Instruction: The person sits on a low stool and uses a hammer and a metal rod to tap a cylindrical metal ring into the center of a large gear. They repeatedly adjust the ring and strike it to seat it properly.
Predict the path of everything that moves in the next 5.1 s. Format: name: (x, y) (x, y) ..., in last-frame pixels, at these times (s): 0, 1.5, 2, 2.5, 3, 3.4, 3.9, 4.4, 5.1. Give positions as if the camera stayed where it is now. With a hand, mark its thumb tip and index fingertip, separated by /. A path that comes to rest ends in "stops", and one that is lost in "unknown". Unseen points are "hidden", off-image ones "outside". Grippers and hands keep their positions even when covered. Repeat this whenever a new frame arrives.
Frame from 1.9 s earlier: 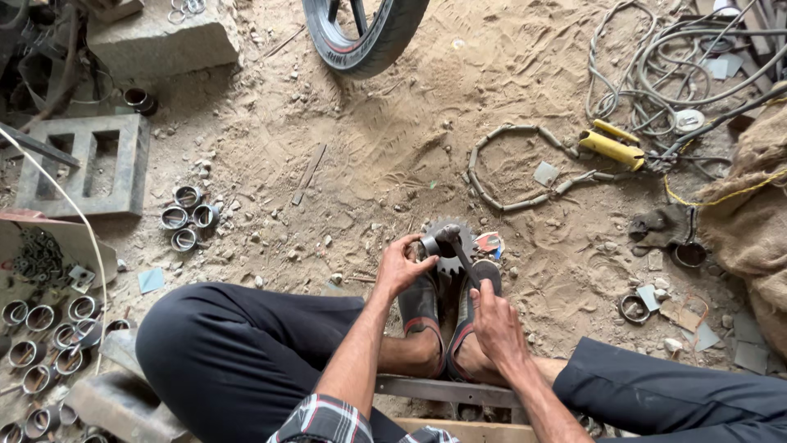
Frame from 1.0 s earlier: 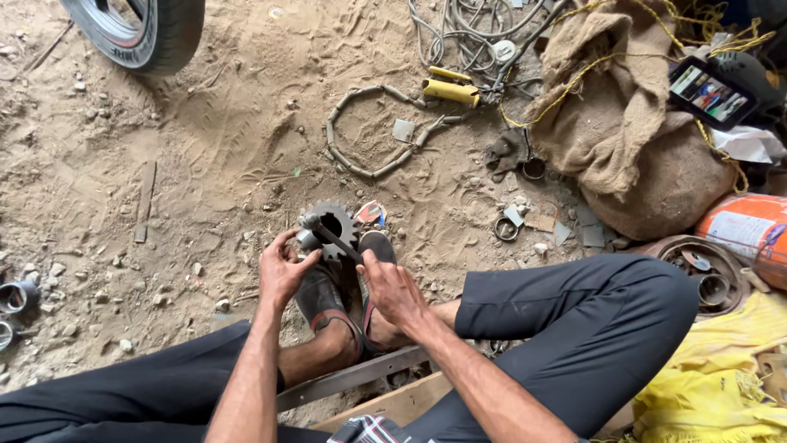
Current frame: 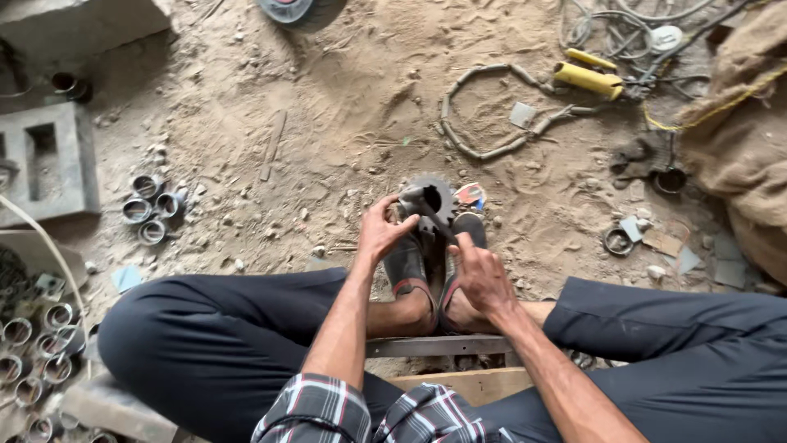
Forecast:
small steel hammer: (435, 219) (432, 218) (436, 213) (445, 206) (451, 207) (447, 209) (455, 230) (453, 243) (440, 216)
cylindrical metal ring: (407, 208) (404, 210) (407, 212) (404, 196) (405, 172) (493, 236) (462, 224) (450, 212) (401, 211)
left hand: (415, 219)/(400, 197) (416, 221)/(398, 198) (419, 224)/(407, 198) (416, 215)/(408, 185) (421, 185)/(398, 157) (496, 262)/(496, 211) (480, 238)/(464, 189) (463, 236)/(446, 188) (410, 228)/(382, 181)
right hand: (453, 247)/(457, 249) (452, 244)/(459, 247) (459, 247)/(463, 256) (454, 240)/(464, 225) (465, 239)/(476, 241) (475, 261)/(473, 252) (472, 254)/(466, 241) (459, 255)/(464, 245) (456, 240)/(461, 250)

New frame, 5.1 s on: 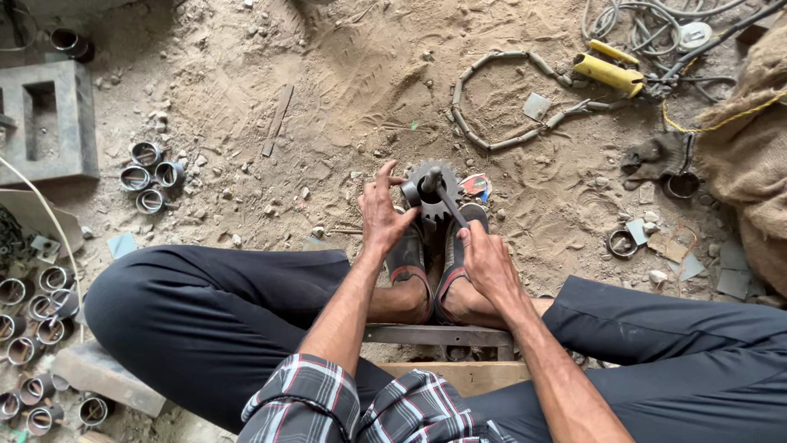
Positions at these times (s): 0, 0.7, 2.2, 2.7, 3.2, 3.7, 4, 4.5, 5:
small steel hammer: (449, 202) (474, 173) (443, 196) (465, 207) (454, 217) (459, 213) (456, 209) hidden hidden
cylindrical metal ring: (409, 194) (401, 192) (414, 188) (422, 178) (449, 169) (465, 161) (454, 168) (457, 199) (478, 203)
left hand: (416, 212)/(393, 162) (417, 212)/(405, 166) (425, 205)/(379, 149) (434, 188)/(420, 161) (461, 189)/(438, 148) (477, 182)/(447, 128) (466, 178)/(458, 152) (440, 184)/(468, 169) (437, 181)/(460, 170)
right hand: (464, 227)/(468, 238) (489, 226)/(487, 211) (461, 225)/(468, 228) (474, 227)/(478, 234) (461, 241)/(470, 244) (466, 240)/(471, 214) (463, 243)/(469, 218) (455, 237)/(485, 180) (463, 221)/(494, 178)

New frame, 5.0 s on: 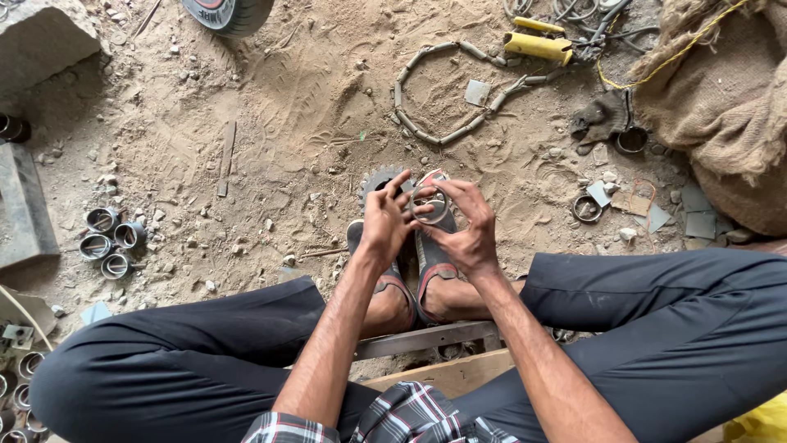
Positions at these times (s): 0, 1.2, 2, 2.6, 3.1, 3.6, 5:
small steel hammer: hidden (435, 216) (435, 216) (435, 216) (435, 216) (415, 215) (409, 200)
cylindrical metal ring: (429, 204) (409, 180) (329, 164) (329, 160) (347, 169) (349, 179) (356, 194)
left hand: (387, 191)/(410, 174) (402, 184)/(411, 165) (325, 166)/(325, 164) (322, 168)/(320, 165) (341, 168)/(341, 166) (347, 179)/(341, 176) (367, 193)/(340, 189)
right hand: (415, 227)/(434, 180) (451, 219)/(462, 159) (750, 361)/(773, 341) (517, 307)/(514, 294) outside (429, 256)/(435, 216) (425, 234)/(439, 236)

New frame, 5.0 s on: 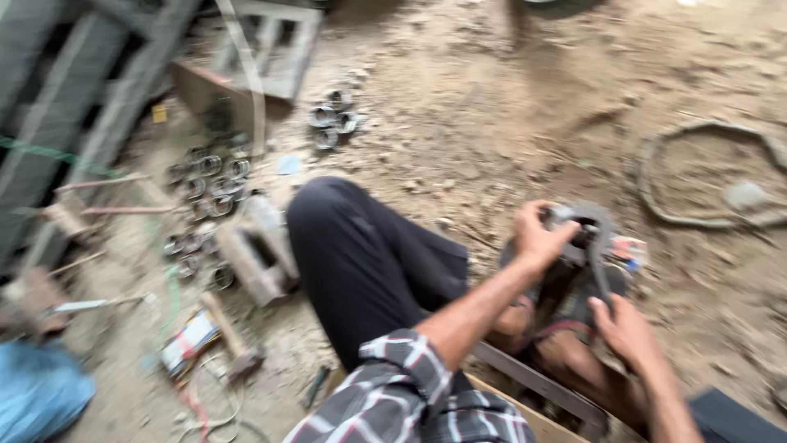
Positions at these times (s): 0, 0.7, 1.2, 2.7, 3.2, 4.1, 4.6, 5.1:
small steel hammer: (595, 256) (612, 291) (604, 277) (645, 225) (604, 270) (603, 268) (608, 259) (601, 249)
cylindrical metal ring: (559, 217) (572, 219) (583, 220) (575, 217) (566, 206) (563, 204) (563, 219) (559, 221)
left hand: (572, 222)/(546, 203) (582, 212)/(549, 198) (604, 228)/(572, 206) (577, 236)/(537, 177) (577, 221)/(558, 194) (579, 216)/(559, 189) (573, 235)/(560, 198) (566, 240)/(544, 197)
right hand: (591, 296)/(600, 308) (601, 297)/(609, 287) (600, 300)/(609, 296) (635, 279)/(632, 279) (605, 307)/(610, 321) (601, 309)/(610, 318) (611, 302)/(617, 313) (605, 291)/(606, 299)

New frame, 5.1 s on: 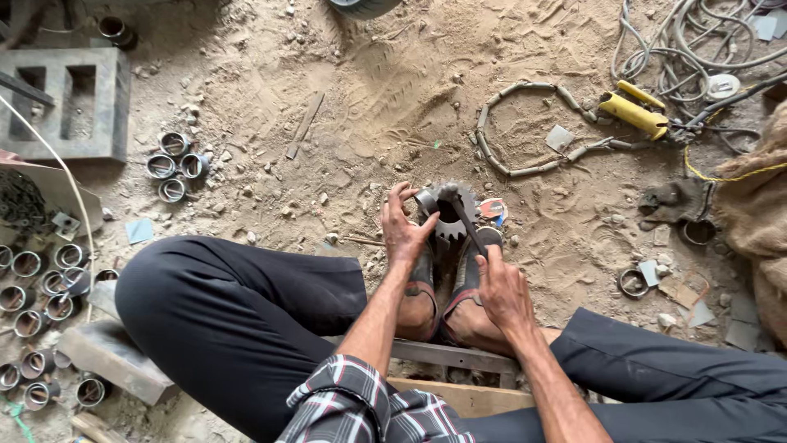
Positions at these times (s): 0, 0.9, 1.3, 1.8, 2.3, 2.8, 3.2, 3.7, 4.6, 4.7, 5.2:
small steel hammer: (465, 219) (506, 207) (462, 240) (483, 237) stops
cylindrical metal ring: (425, 202) (424, 205) (406, 208) (417, 201) (424, 214) stops
left hand: (437, 217)/(405, 184) (436, 217)/(405, 182) (421, 207)/(398, 192) (431, 211)/(409, 184) (443, 224)/(414, 195) (453, 238)/(405, 199) stops
right hand: (479, 255)/(483, 260) (504, 246)/(502, 246) (474, 274)/(479, 269) (534, 246)/(542, 232) outside outside outside outside outside outside outside

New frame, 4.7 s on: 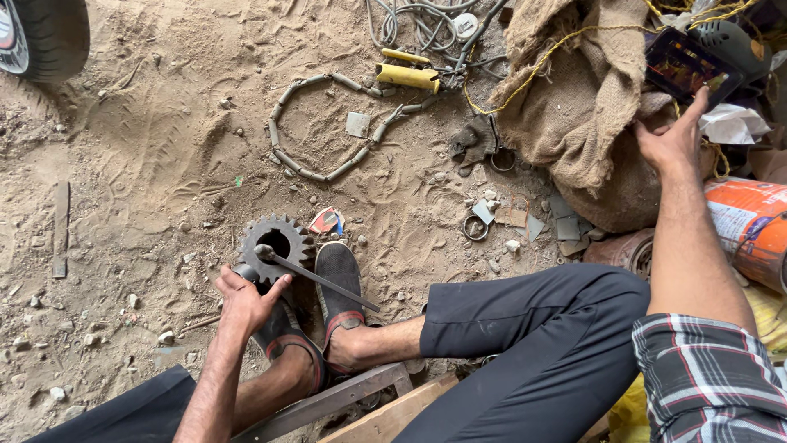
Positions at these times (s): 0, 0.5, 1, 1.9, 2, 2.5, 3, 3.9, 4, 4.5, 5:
right hand: (631, 125)/(723, 79) (636, 129)/(732, 89) (637, 132)/(719, 86) (633, 132)/(718, 94) (633, 132)/(723, 94) (637, 131)/(728, 88) (636, 132)/(726, 88) (634, 131)/(727, 88) (634, 131)/(728, 87) (633, 132)/(682, 59) (567, 88)/(597, 39)

